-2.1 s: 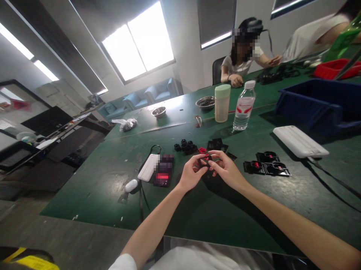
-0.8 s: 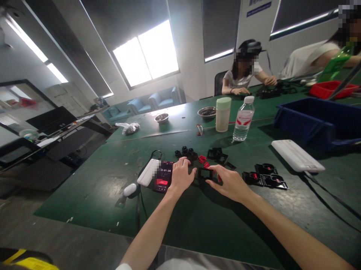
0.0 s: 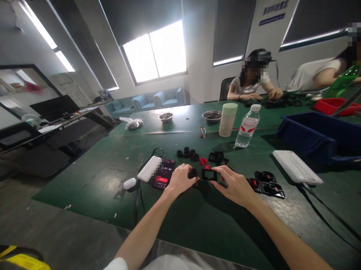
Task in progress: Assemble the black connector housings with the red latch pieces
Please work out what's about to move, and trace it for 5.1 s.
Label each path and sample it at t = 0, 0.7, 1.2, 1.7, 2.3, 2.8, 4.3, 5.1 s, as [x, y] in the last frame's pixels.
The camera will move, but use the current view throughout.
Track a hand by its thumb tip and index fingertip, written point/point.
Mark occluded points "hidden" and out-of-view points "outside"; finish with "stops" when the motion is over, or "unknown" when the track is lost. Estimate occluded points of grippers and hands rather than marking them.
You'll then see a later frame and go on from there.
black round connector housing: [192, 173] [203, 174] [206, 174] [208, 174] [209, 174] [210, 174] [208, 175] [210, 177]
red latch piece: [222, 178] [221, 181] [222, 180] [225, 179] [226, 179] [225, 178] [219, 185] hidden
left hand: [196, 177]/[193, 171] [199, 181]/[207, 169] [208, 184]/[209, 174] [208, 180]/[207, 169] [210, 182]/[209, 170] [209, 181]/[209, 169] [206, 172]/[208, 169] [209, 175]/[209, 171]
right hand: [214, 180]/[211, 170] [213, 182]/[209, 172] [213, 180]/[211, 170] [215, 180]/[214, 170] [215, 181]/[214, 170] [215, 180]/[215, 170] [216, 173]/[217, 184] [216, 176]/[217, 184]

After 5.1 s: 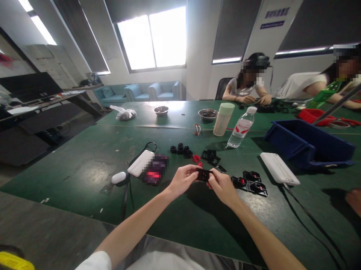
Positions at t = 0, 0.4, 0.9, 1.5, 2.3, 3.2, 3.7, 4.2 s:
black rectangular frame plate: [203, 175] [203, 175] [203, 176] [204, 174] [196, 167] [189, 158] [190, 159] [192, 161]
black round connector housing: [202, 175] [203, 175] [203, 176] [203, 174] [195, 166] [188, 157] [189, 158] [191, 160]
red latch piece: hidden hidden [210, 186] [210, 187] [211, 179] [199, 165] [202, 163] [212, 157]
left hand: [202, 173]/[202, 169] [201, 175]/[202, 168] [200, 174]/[201, 168] [201, 173]/[203, 169] [199, 171]/[196, 162] [189, 162]/[188, 155] [191, 163]/[189, 156] [194, 166]/[192, 158]
right hand: [208, 174]/[208, 182] [209, 174]/[209, 182] [208, 173]/[208, 181] [206, 171]/[207, 179] [210, 166]/[206, 176] [197, 167]/[198, 165] [205, 161]/[203, 164] [214, 157]/[212, 159]

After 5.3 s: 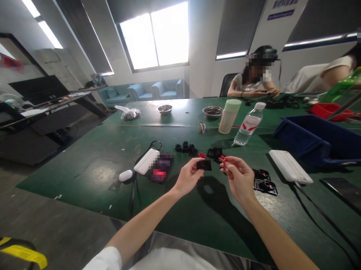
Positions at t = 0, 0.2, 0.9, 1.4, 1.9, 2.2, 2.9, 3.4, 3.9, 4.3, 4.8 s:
red latch piece: [222, 159] [221, 159] [216, 162] [209, 166] [210, 169] [210, 169] [208, 168] [209, 170] hidden hidden hidden
left hand: [202, 170]/[205, 160] [202, 170]/[205, 160] [201, 171]/[204, 160] [202, 171]/[207, 160] [201, 171]/[207, 160] [202, 172]/[208, 161] [202, 172]/[208, 161] [205, 174]/[210, 164] [208, 175]/[207, 160] stops
right hand: [224, 162]/[226, 159] [222, 163]/[224, 159] [217, 166]/[217, 161] [212, 171]/[210, 166] [210, 172]/[208, 168] [210, 172]/[207, 168] [209, 172]/[205, 165] [210, 166]/[208, 164] [208, 167]/[207, 169] stops

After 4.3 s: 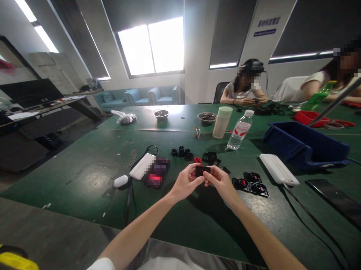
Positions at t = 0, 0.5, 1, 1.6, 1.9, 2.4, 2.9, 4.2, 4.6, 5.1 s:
black rectangular frame plate: [202, 172] [202, 172] [201, 170] [201, 172] [203, 173] [200, 173] [201, 176] [242, 169] [239, 170] [239, 172]
black round connector housing: [202, 172] [201, 172] [200, 170] [201, 171] [202, 173] [200, 173] [200, 176] [242, 169] [239, 170] [239, 172]
red latch piece: hidden hidden [201, 171] [202, 173] [204, 174] [204, 175] hidden [244, 169] [242, 169] [241, 170]
left hand: [205, 178]/[202, 166] [206, 178]/[202, 166] [203, 173]/[199, 164] [199, 168]/[200, 169] [199, 168]/[201, 169] [205, 175]/[202, 169] [207, 178]/[204, 174] [201, 181]/[205, 176] stops
right hand: [203, 172]/[203, 171] [203, 172]/[203, 172] [205, 170]/[202, 170] [207, 172]/[202, 170] [208, 173]/[204, 165] [206, 174]/[202, 166] [203, 181]/[197, 172] [237, 168]/[237, 165] [236, 170]/[236, 168] [235, 171]/[236, 170]

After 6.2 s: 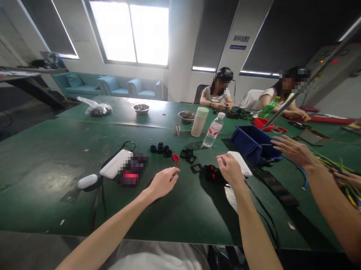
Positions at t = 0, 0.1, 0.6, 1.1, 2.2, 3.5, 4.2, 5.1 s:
black rectangular frame plate: [196, 168] [196, 168] [196, 168] [193, 176] [193, 170] [176, 177] stops
black round connector housing: [168, 153] [168, 153] [168, 153] [169, 151] [168, 153] [167, 177] stops
left hand: [177, 175]/[181, 172] [176, 175]/[181, 172] [172, 170]/[174, 167] [172, 156]/[171, 150] [170, 156]/[171, 148] [166, 182]/[176, 167] [169, 180]/[166, 174] [167, 178]/[167, 173]
right hand: [218, 157]/[215, 160] [221, 156]/[217, 158] [202, 162]/[200, 165] [186, 172]/[186, 175] [193, 169]/[193, 164] [176, 180]/[174, 179] [184, 178]/[177, 170] [183, 180]/[179, 172]

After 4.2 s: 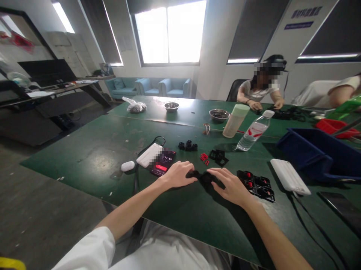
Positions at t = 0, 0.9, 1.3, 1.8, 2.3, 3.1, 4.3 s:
black round connector housing: [193, 175] [194, 174] [196, 168] [193, 163] [196, 168] [201, 173] [202, 174]
left hand: [196, 179]/[193, 173] [195, 178]/[194, 172] [199, 174]/[196, 167] [197, 169]/[197, 161] [193, 173]/[199, 165] [201, 181]/[205, 172] [206, 184]/[206, 173]

